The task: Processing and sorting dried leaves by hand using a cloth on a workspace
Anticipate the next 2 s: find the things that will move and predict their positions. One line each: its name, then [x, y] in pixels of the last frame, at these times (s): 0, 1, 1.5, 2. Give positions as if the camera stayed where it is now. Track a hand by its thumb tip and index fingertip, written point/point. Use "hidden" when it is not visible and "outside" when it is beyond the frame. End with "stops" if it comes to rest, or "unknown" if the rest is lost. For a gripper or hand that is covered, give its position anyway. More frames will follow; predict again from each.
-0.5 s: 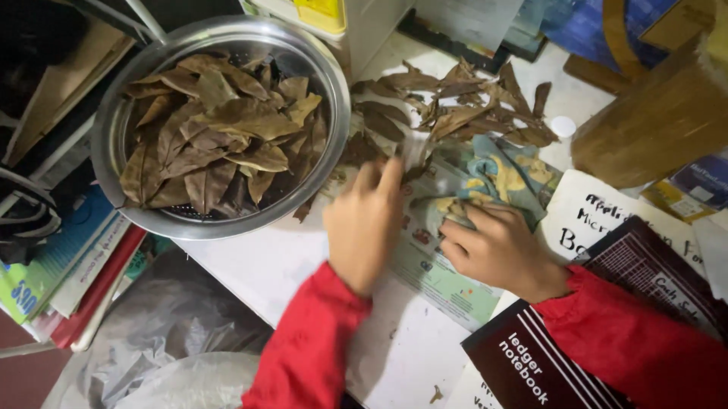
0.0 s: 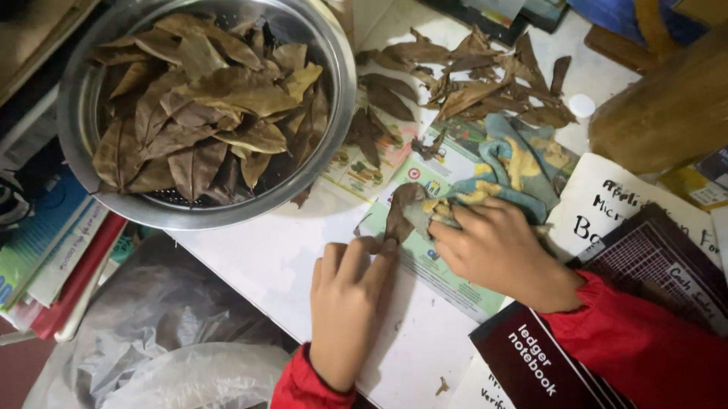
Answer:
left hand: [389, 266]/[389, 251] [395, 284]/[396, 262] [397, 277]/[400, 255] [396, 276]/[399, 250]
right hand: [444, 231]/[447, 237] [452, 224]/[429, 230] [461, 237]/[447, 238] [447, 229]/[436, 227]

